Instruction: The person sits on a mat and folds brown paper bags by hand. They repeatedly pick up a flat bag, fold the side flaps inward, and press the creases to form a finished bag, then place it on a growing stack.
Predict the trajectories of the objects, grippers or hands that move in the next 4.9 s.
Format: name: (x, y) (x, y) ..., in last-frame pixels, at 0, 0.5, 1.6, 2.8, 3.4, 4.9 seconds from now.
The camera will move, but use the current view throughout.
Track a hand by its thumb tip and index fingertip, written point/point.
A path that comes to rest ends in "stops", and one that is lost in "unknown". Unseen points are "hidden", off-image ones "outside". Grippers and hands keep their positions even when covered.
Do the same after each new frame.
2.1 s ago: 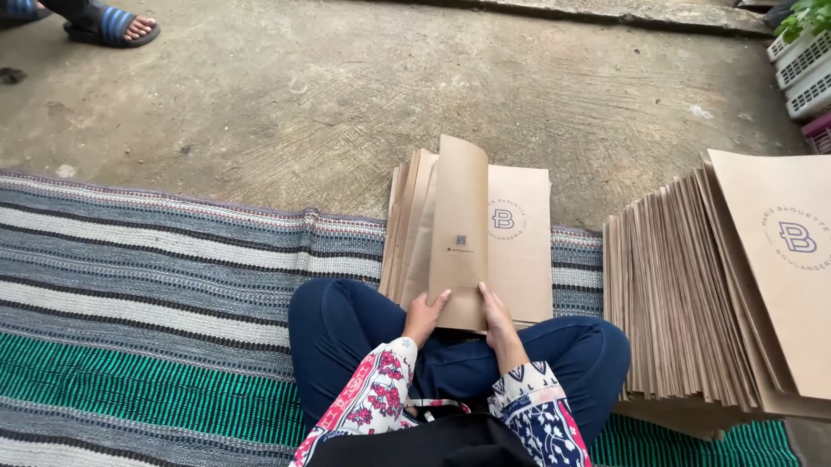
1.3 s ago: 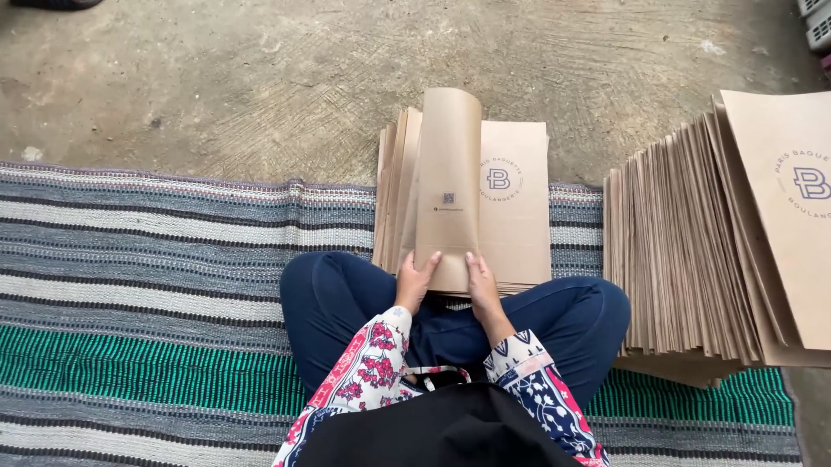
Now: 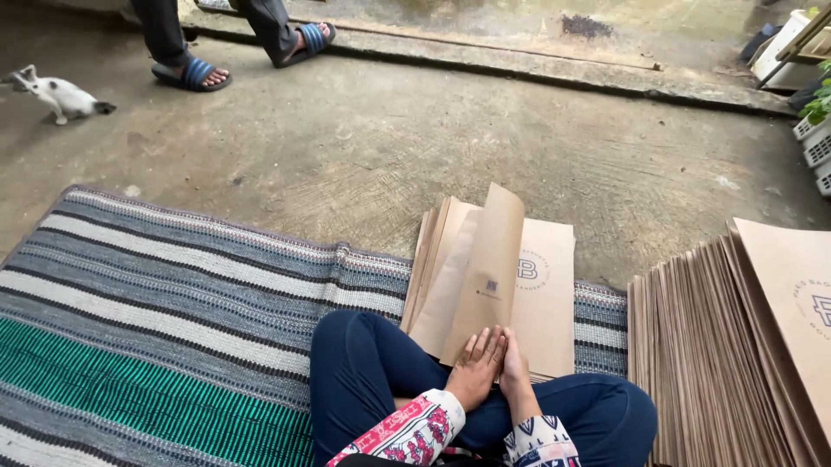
right hand: (506, 329)/(500, 327) (509, 325)/(509, 323) (507, 300)/(509, 298) (521, 267)/(523, 264) (531, 245)/(532, 245) (543, 252)/(538, 260)

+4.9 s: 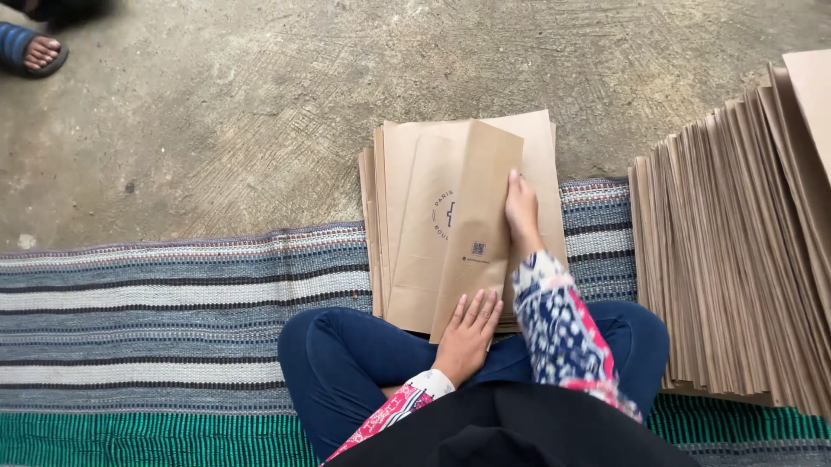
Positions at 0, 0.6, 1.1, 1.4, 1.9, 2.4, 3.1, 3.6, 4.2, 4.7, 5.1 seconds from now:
brown paper bag with logo: (461, 227) (471, 233) (461, 238) (455, 237) (454, 240) (449, 236) (451, 235) (447, 234) (448, 237) (453, 244) (455, 244)
left hand: (489, 331)/(502, 301) (488, 285)/(482, 276) (482, 282)/(480, 236) (492, 287)/(487, 236) (509, 300)/(491, 240) (505, 333)/(493, 272) (513, 334)/(511, 292) (513, 336)/(520, 302) (503, 330)/(510, 294) (496, 340)/(496, 329) (500, 337)/(507, 335)
right hand: (512, 168)/(511, 172) (518, 208)/(512, 219) (485, 222)/(506, 221) (488, 229)/(510, 220) (500, 209)/(506, 223) (500, 203)/(509, 212) (497, 209)/(507, 187) (472, 171)/(489, 144) (458, 225)/(474, 196) (455, 257)/(471, 226) (453, 261)/(469, 230)

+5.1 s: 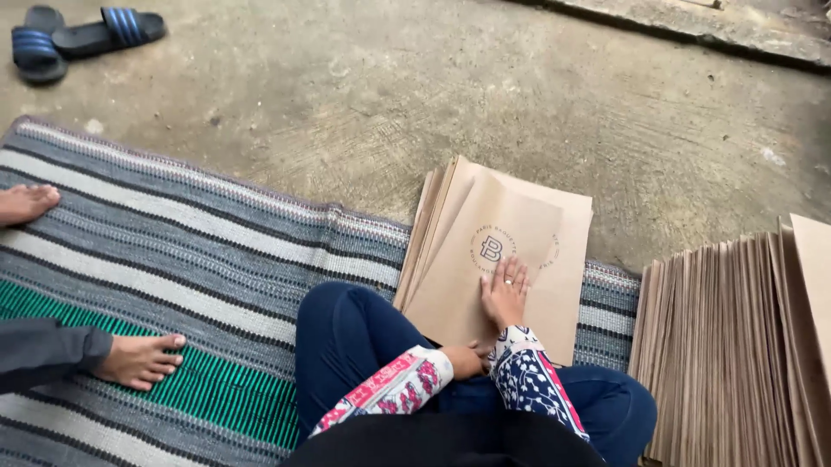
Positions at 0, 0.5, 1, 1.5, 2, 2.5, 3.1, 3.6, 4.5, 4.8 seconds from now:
brown paper bag with logo: (483, 266) (483, 265) (486, 259) (483, 250) (485, 250) (486, 250) (486, 251) (487, 253) (489, 241) (504, 238)
left hand: (491, 365)/(497, 367) (480, 369)/(479, 373) (483, 368)/(487, 364) (487, 365)/(503, 347) (491, 362)/(510, 345) (486, 362)/(503, 357) (484, 360)/(495, 321) (459, 299)/(466, 295) (437, 282)/(423, 262) (450, 278)/(438, 265)
right hand: (481, 277)/(502, 257) (482, 275)/(500, 255) (484, 270)/(503, 250) (505, 230)/(523, 212) (527, 212)/(537, 195) (503, 253)/(525, 237) (494, 305)/(508, 291) (501, 309)/(530, 298) (519, 294)/(526, 277) (545, 291)/(553, 271)

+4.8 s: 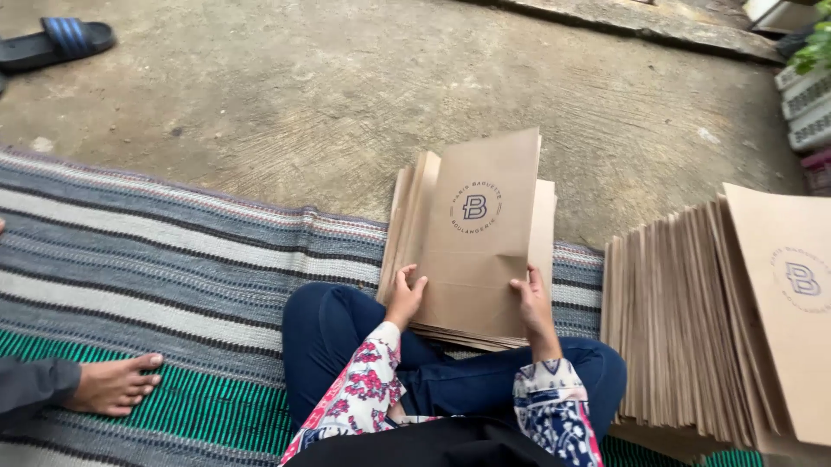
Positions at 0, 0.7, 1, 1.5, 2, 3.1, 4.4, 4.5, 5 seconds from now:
brown paper bag with logo: (473, 233) outside outside (814, 310) outside (775, 308) stops
brown paper bag with logo: (543, 240) (543, 240) (543, 240) (543, 240) (543, 240) (543, 240) (468, 239) (466, 241) (465, 231)
left hand: (426, 277)/(414, 266) (746, 332)/(751, 318) (828, 389)/(792, 385) (783, 384)/(758, 384) (813, 414)/(756, 341) (462, 312)/(460, 294) (419, 324)/(408, 278) (427, 323)/(430, 276) (441, 295)/(456, 279)
right hand: (515, 280)/(521, 260) outside outside outside outside (645, 303)/(650, 282) (458, 329)/(453, 311) (454, 323)/(449, 311) (474, 255)/(470, 242)

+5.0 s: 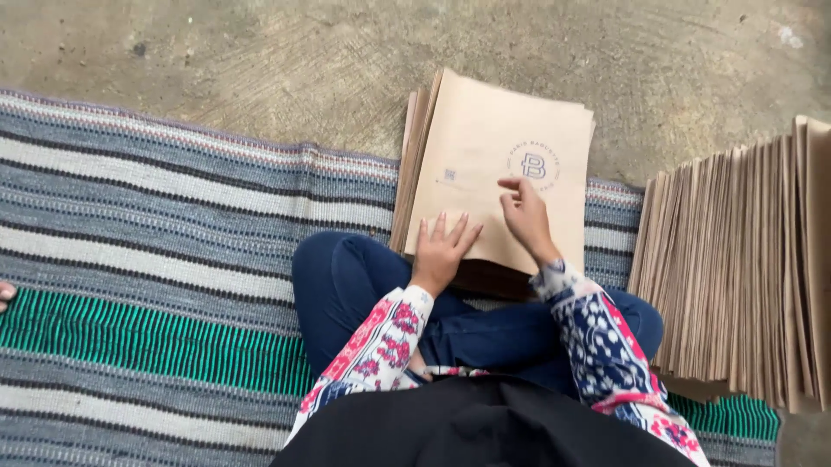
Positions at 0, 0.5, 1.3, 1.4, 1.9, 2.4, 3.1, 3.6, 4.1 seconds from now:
brown paper bag with logo: (500, 174) (501, 195) (487, 196) (488, 197) (501, 190) (505, 190) stops
left hand: (465, 242)/(483, 225) (468, 252)/(485, 243) (452, 264)/(476, 258) (457, 269)/(476, 258) (465, 274)/(477, 263) (473, 265)/(460, 278) (462, 264)/(451, 234) (484, 237)/(460, 213) (483, 230)/(472, 206)
right hand: (503, 197)/(500, 181) (512, 84)/(509, 86) (492, 81)/(500, 91) (498, 77)/(500, 84) (521, 52)/(525, 53) (503, 51)/(504, 55) (489, 43)/(488, 68) (491, 44)/(496, 69) (471, 129)/(510, 105)

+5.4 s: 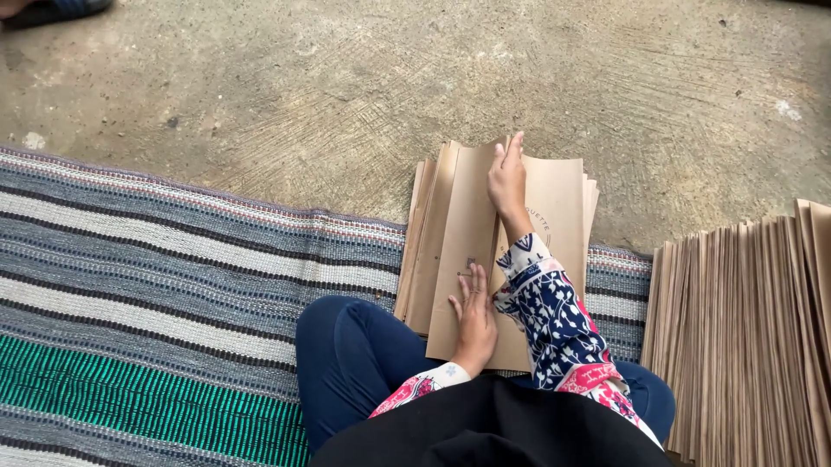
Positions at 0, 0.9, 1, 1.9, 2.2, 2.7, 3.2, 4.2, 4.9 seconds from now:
left hand: (484, 303)/(480, 264) (478, 319)/(473, 277) (478, 315)/(476, 279) (470, 339)/(468, 300) (466, 337)/(461, 297) (458, 347)/(438, 296) (438, 347)/(436, 330) (459, 324)/(435, 289) (454, 323)/(441, 296)
right hand: (499, 147)/(520, 132) (478, 228)/(511, 203) (474, 248)/(503, 219) (469, 252)/(501, 218) (468, 254)/(492, 217) (456, 262)/(466, 222) (428, 258)/(447, 218) (447, 237)/(462, 215) (457, 214)/(461, 190)

